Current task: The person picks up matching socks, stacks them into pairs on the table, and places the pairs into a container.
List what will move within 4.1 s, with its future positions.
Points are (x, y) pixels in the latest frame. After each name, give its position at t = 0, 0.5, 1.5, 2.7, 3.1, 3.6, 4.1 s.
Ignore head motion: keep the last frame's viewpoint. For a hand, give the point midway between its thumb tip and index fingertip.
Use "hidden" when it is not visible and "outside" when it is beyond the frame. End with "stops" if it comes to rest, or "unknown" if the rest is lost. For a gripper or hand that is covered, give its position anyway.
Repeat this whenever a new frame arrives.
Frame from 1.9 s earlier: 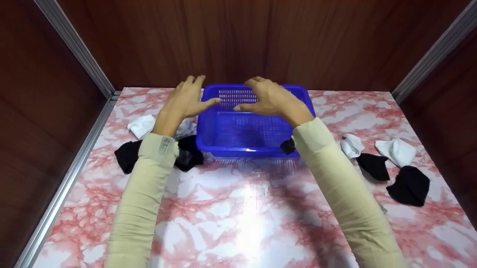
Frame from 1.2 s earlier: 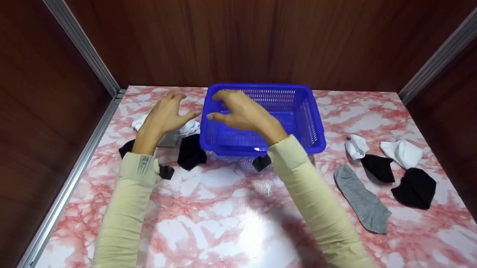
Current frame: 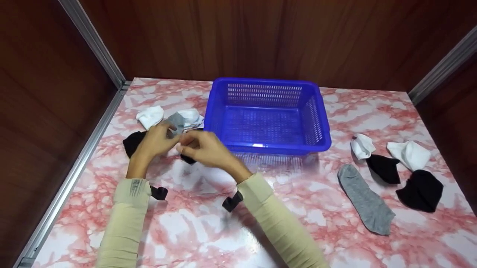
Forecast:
black ankle sock: (189, 157) (189, 157) (190, 152) (207, 167) (237, 174) (258, 176) (263, 181)
left hand: (184, 130) (191, 138) (189, 140) (211, 160) (233, 163) (251, 171) (270, 172)
right hand: (183, 145) (202, 156) (209, 158) (224, 168) (257, 171) (278, 174) (282, 177)

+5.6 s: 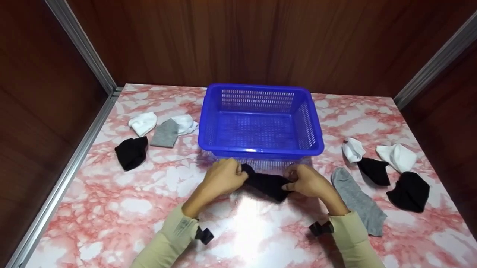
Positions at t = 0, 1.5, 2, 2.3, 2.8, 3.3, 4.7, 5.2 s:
black ankle sock: (265, 184) (265, 186) (264, 182) (265, 182) (266, 182) (266, 195) stops
left hand: (243, 174) (250, 186) (252, 187) (250, 183) (250, 184) (249, 184) (243, 190) (251, 169)
right hand: (287, 181) (286, 196) (288, 186) (290, 190) (289, 179) (291, 185) (290, 195) (307, 179)

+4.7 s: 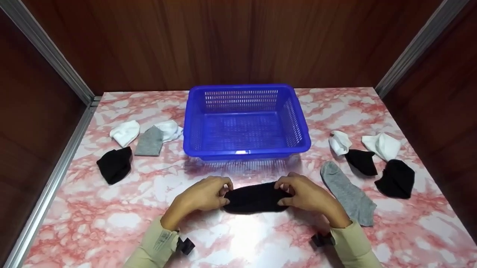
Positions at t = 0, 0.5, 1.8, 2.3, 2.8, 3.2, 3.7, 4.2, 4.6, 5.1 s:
black ankle sock: (361, 162) (361, 162) (361, 162) (357, 159) (357, 159) (357, 159) (357, 154) (348, 153) (325, 160) (286, 184)
left hand: (234, 194) (240, 172) (203, 109) (200, 107) (196, 112) (196, 111) (196, 112) (196, 108) (201, 110) (241, 154)
right hand: (281, 193) (296, 176) (361, 146) (364, 151) (363, 154) (363, 155) (362, 148) (352, 145) (328, 153) (291, 176)

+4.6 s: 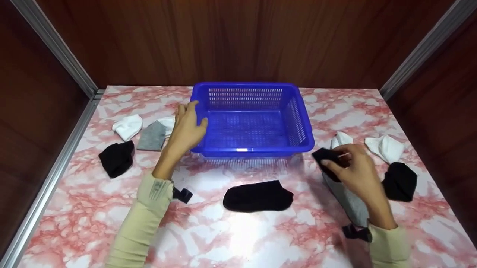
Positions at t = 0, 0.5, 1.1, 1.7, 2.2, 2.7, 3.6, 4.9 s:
black ankle sock: (329, 161) (289, 184) (274, 198) (276, 196) (270, 204) (271, 203) (266, 196) (265, 194)
left hand: (205, 107) (245, 152) (270, 194) (275, 190) (249, 181) (255, 180) (247, 183) (265, 183)
right hand: (332, 154) (294, 176) (286, 181) (288, 184) (290, 197) (293, 200) (298, 178) (271, 174)

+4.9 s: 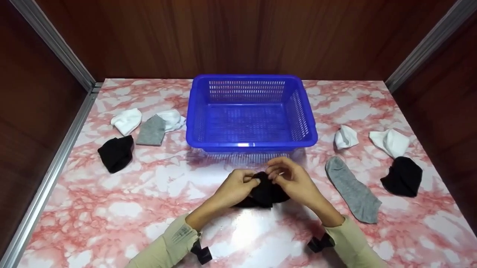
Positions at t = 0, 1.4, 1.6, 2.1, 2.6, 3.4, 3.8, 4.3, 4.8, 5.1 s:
black ankle sock: (250, 203) (250, 203) (250, 203) hidden hidden (258, 194) (257, 192) (257, 186) (259, 168) (256, 149)
black ankle sock: (267, 189) (265, 176) (262, 186) (260, 190) (259, 191) (258, 186) (259, 184) (261, 179) (263, 162) (260, 142)
left hand: (267, 178) (244, 173) (241, 184) (238, 188) (240, 189) (236, 186) (238, 179) (238, 170) (238, 153) (237, 133)
right hand: (273, 169) (290, 162) (288, 171) (285, 178) (286, 181) (285, 179) (282, 175) (288, 170) (293, 153) (289, 135)

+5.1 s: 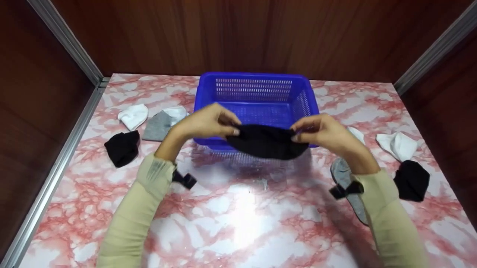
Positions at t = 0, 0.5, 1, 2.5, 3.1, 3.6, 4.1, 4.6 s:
black ankle sock: (267, 147) (261, 121) (255, 103) (256, 122) stops
black ankle sock: (267, 141) (261, 117) (255, 100) (256, 118) stops
left hand: (244, 131) (241, 107) (239, 89) (237, 110) (234, 114) (233, 113) (233, 114) (235, 108)
right hand: (296, 135) (288, 107) (279, 90) (280, 111) (279, 114) (278, 113) (277, 114) (279, 110)

